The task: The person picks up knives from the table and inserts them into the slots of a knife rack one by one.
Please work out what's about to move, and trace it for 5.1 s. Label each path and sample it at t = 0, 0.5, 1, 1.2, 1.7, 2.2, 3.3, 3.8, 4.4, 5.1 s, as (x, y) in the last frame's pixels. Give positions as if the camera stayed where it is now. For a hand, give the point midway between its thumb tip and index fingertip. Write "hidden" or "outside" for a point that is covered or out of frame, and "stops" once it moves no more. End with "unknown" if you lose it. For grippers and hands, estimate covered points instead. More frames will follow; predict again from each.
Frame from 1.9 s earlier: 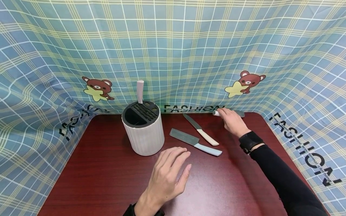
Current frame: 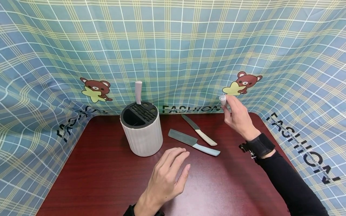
knife with white round-ended handle: (224, 103) (219, 104) (211, 111) (209, 115) (201, 129) (192, 144) (183, 163) (183, 166) (185, 162) (185, 158)
left hand: (189, 160) (189, 160) (190, 160) (190, 159) (190, 160) (187, 159) (182, 158) (182, 161) (185, 158) (184, 155)
right hand: (224, 103) (218, 105) (209, 110) (205, 114) (198, 129) (190, 144) (182, 162) (180, 166) (183, 163) (184, 159)

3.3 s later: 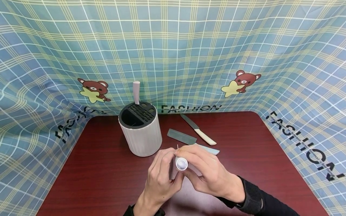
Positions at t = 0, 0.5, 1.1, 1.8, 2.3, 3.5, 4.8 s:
knife with white round-ended handle: (181, 164) (180, 166) (182, 162) (183, 158) (183, 155) (162, 119) (150, 88)
left hand: (180, 159) (180, 161) (182, 158) (181, 155) (180, 152) (163, 114) (150, 81)
right hand: (179, 163) (178, 166) (180, 164) (182, 159) (182, 155) (188, 156) (191, 153)

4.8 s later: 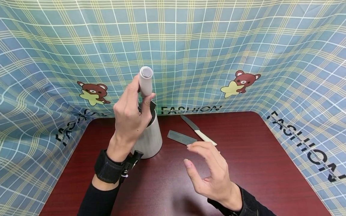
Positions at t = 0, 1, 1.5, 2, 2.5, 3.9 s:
knife with white round-ended handle: (146, 90) (148, 91) (146, 92) (145, 92) (146, 95) (149, 101)
left hand: (147, 83) (149, 84) (148, 86) (147, 86) (148, 90) (150, 98)

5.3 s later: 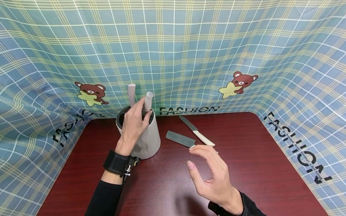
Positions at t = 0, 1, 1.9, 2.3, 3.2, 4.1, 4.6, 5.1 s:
left hand: (148, 105) (145, 116) (174, 156) (176, 162) (177, 165) (175, 167) (176, 168) unknown
right hand: (191, 158) (190, 156) (189, 151) (192, 140) (198, 130) (200, 145) (200, 152) (200, 151)

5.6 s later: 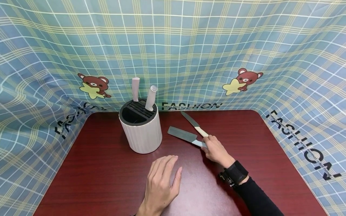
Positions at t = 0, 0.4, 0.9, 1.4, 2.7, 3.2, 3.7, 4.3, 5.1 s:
cleaver with light blue handle: (192, 140) (193, 138) (194, 138) (192, 135) (192, 131) (192, 132) (196, 140) (195, 141) hidden
left hand: (180, 163) (179, 163) (180, 164) (178, 164) (181, 162) (181, 162) (180, 161) (181, 160) (185, 158)
right hand: (203, 147) (203, 143) (204, 141) (203, 139) (202, 136) (205, 135) (206, 135) (205, 134) (196, 147)

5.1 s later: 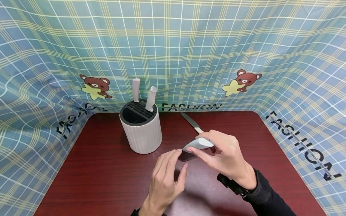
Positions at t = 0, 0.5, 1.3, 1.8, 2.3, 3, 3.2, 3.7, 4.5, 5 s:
cleaver with light blue handle: (191, 147) (189, 155) (185, 163) (186, 162) (181, 158) (172, 146) (170, 143) (159, 133) (147, 112) (135, 90)
left hand: (184, 158) (185, 159) (181, 161) (180, 162) (178, 158) (168, 146) (166, 143) (155, 130) (140, 109) (133, 88)
right hand: (194, 146) (185, 159) (179, 166) (181, 165) (183, 162) (187, 162) (189, 162) (189, 161) (189, 159) (190, 158)

